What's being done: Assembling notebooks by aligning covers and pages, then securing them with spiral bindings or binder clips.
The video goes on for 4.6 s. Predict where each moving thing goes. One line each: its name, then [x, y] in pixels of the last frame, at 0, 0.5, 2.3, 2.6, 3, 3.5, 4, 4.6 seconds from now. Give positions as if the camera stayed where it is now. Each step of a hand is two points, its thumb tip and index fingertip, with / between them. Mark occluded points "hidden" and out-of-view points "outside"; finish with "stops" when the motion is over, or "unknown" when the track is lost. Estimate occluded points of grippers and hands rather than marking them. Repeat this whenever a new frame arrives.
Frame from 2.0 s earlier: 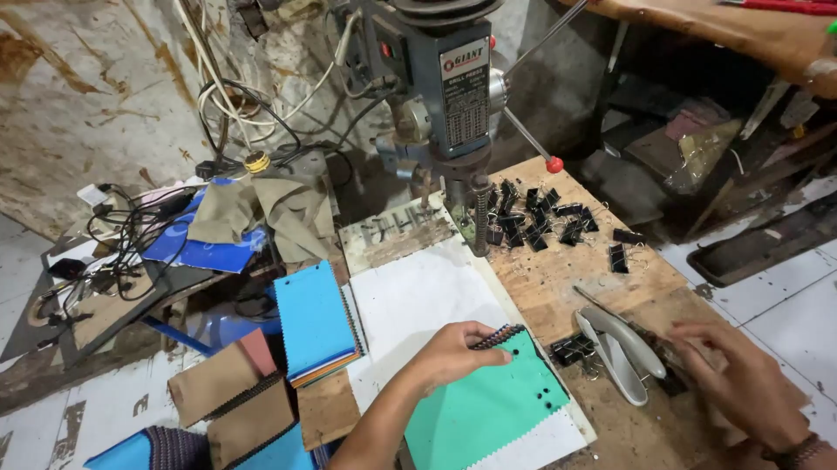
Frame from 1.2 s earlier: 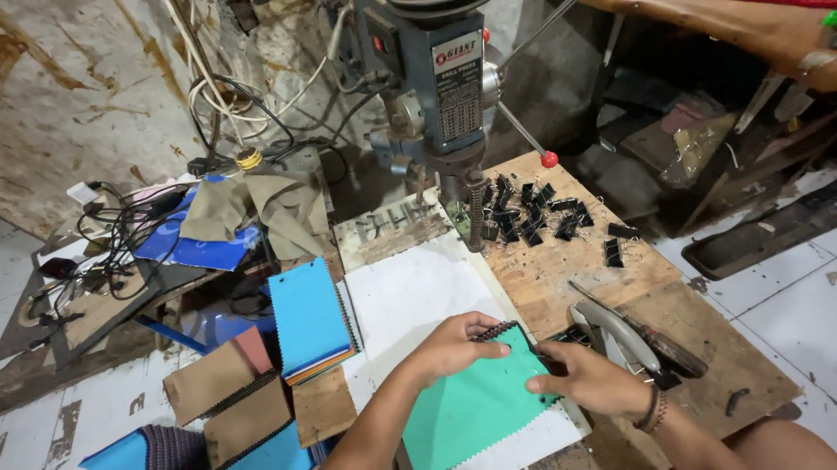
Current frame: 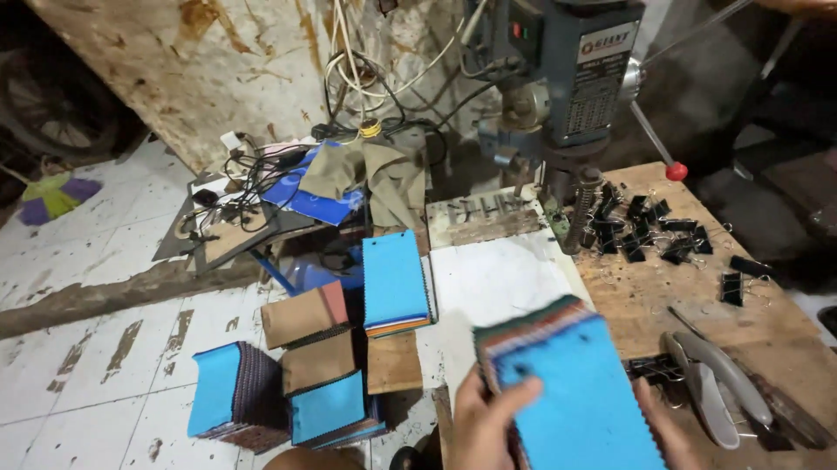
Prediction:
blue and green fabric swatch book: [569, 398] [541, 380] [540, 375] [537, 377] [535, 376] [542, 380] [498, 367] [391, 274]
left hand: [542, 379]/[532, 359] [480, 317]/[464, 315] [521, 372]/[487, 340] [548, 434]/[509, 407] [554, 444]/[534, 428] [523, 396]/[498, 387] [449, 359]/[462, 363] [357, 276]/[367, 280]
right hand: [634, 367]/[619, 357] [576, 390]/[596, 388] [680, 432]/[695, 430] [602, 405]/[604, 393] [580, 406]/[591, 418] [609, 441]/[581, 405] unknown

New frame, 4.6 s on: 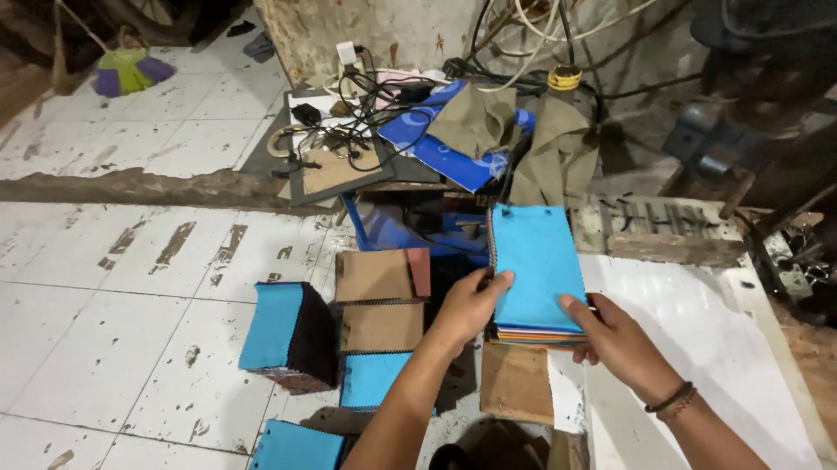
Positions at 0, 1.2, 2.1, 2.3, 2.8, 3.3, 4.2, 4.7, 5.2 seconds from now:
tan fabric swatch book: [381, 326] [381, 326] [381, 326] [381, 326] [378, 330] [382, 323] [504, 394] outside [701, 441]
left hand: [511, 268]/[502, 269] [525, 283]/[487, 262] [366, 319]/[366, 313] [349, 361]/[346, 363] [339, 336]/[342, 329] [356, 319]/[346, 323] unknown
right hand: [562, 295]/[567, 322] [563, 277]/[578, 258] [616, 364]/[617, 330] [623, 384]/[605, 350] [647, 402]/[636, 361] [641, 393]/[622, 364] [610, 436]/[608, 384] unknown

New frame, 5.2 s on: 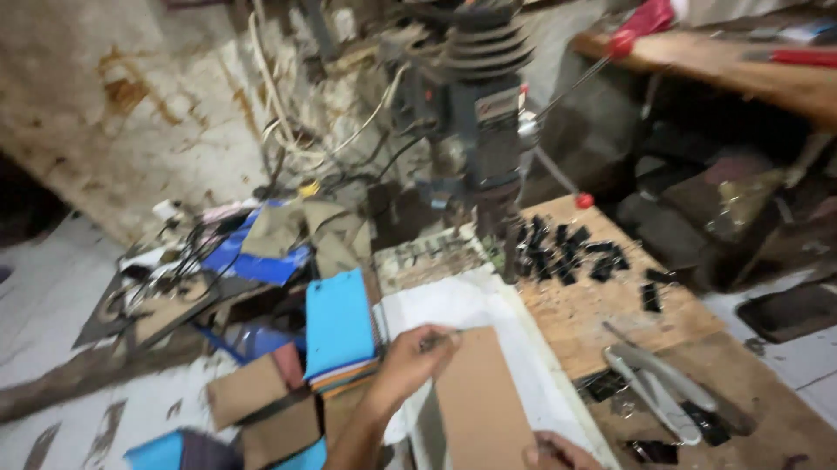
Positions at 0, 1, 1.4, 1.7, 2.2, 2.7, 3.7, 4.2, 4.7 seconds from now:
left hand: [457, 339]/[456, 334] [477, 406]/[468, 402] [488, 385]/[460, 392] [474, 431]/[445, 399] outside/[468, 462] outside outside stops
right hand: [531, 453]/[536, 455] outside/[557, 446] outside outside/[569, 441] outside/[520, 460] outside/[506, 456] outside/[509, 457] outside/[507, 459] outside/[507, 461]

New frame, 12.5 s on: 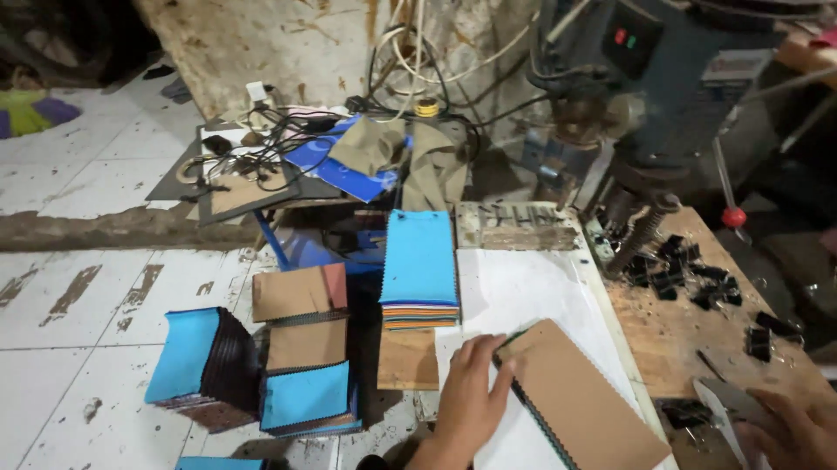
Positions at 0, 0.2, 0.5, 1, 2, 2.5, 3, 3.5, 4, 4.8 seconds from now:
tan fabric swatch book: [578, 398] [578, 400] [564, 398] [549, 392] [579, 403] [587, 412] [598, 427] [599, 423] [604, 427] [598, 436]
gray plier stapler: [739, 418] [686, 416] [590, 414] [568, 415] [558, 418] [554, 426] [563, 424] [558, 418] [567, 423] [590, 402]
left hand: [514, 365]/[513, 341] [505, 372]/[504, 366] [505, 399]/[500, 389] [503, 401]/[499, 397] [502, 393]/[511, 401] [507, 395]/[510, 401] [505, 401]/[506, 402] [510, 403]/[517, 399] [514, 407]/[520, 398] [518, 407]/[526, 398]

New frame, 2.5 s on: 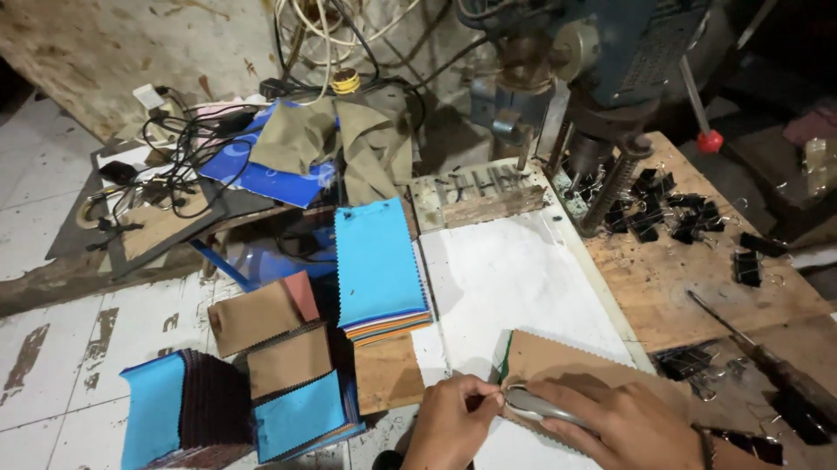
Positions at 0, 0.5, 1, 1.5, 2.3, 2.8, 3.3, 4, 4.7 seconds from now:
tan fabric swatch book: [588, 392] [602, 405] [603, 400] [609, 402] [604, 416] [575, 384] [565, 377] stops
gray plier stapler: [556, 413] [565, 413] [559, 403] [569, 407] [589, 377] [742, 330] [745, 371] stops
left hand: [500, 392]/[505, 395] [499, 399]/[501, 398] [505, 400]/[512, 391] [510, 402]/[515, 389] [514, 403]/[522, 390] [489, 361]/[504, 345] outside/[592, 461] [590, 466]/[559, 439] [550, 353]/[514, 306]
right hand: [551, 424]/[523, 378] [565, 425]/[540, 384] [570, 422]/[558, 383] [578, 421]/[559, 387] [599, 379]/[588, 374] [740, 337]/[749, 324] [660, 456]/[630, 416] [636, 448]/[625, 424] [556, 337]/[539, 296]

